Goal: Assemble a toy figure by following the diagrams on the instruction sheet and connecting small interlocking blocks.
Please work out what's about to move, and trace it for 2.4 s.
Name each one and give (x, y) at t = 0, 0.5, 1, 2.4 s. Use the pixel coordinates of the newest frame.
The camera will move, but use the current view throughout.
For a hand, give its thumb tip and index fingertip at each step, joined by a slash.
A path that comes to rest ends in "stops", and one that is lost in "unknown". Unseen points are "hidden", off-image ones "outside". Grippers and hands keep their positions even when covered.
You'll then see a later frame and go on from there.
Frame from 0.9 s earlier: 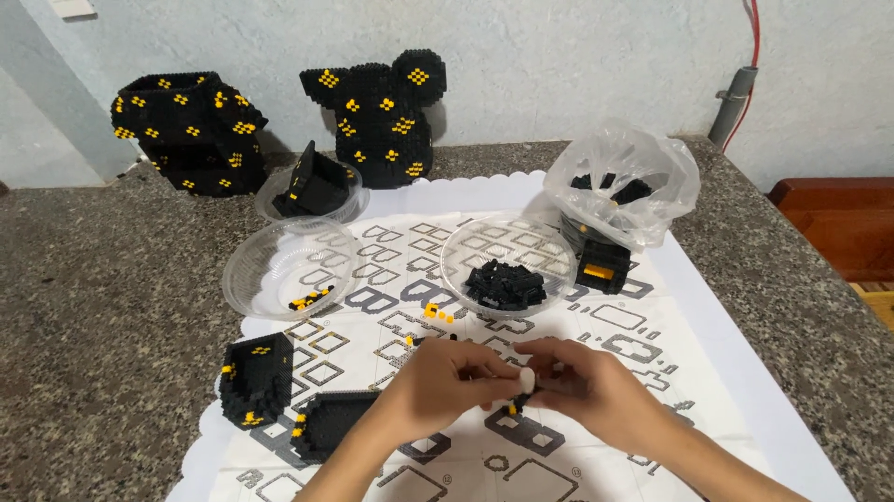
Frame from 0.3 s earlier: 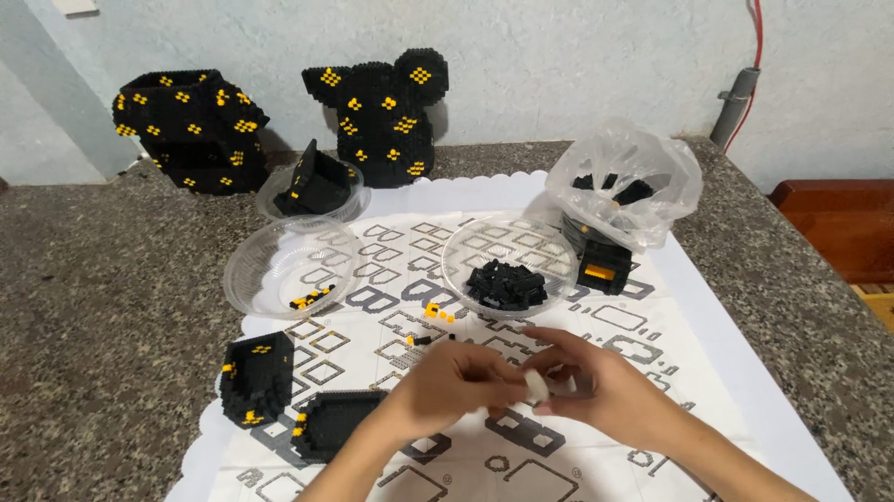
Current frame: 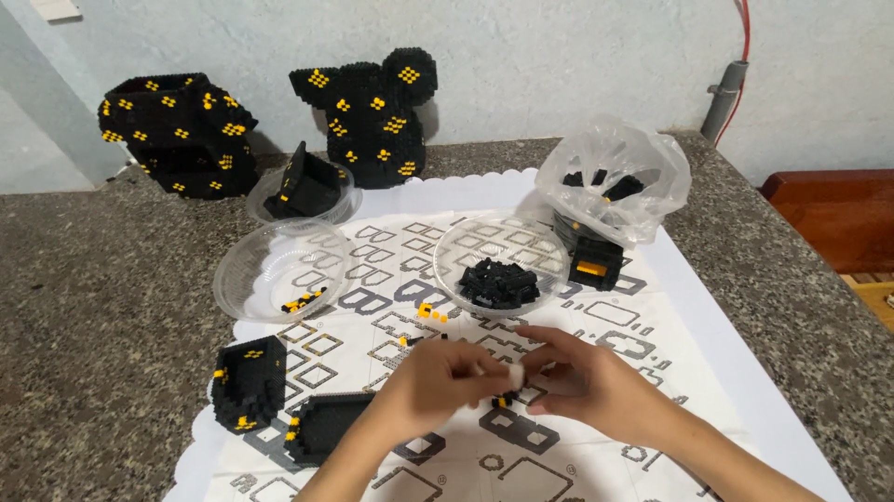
small white block separator tool: (515, 376) (522, 383) (515, 354) (505, 337)
small black and yellow block strip: (507, 397) (509, 393) (510, 389) (513, 372)
left hand: (516, 377)/(500, 398) (514, 386)/(508, 396) (513, 362)/(513, 368) (520, 381)/(519, 357)
right hand: (532, 410)/(515, 332) (528, 409)/(514, 330) (524, 404)/(521, 334) (540, 364)/(537, 317)

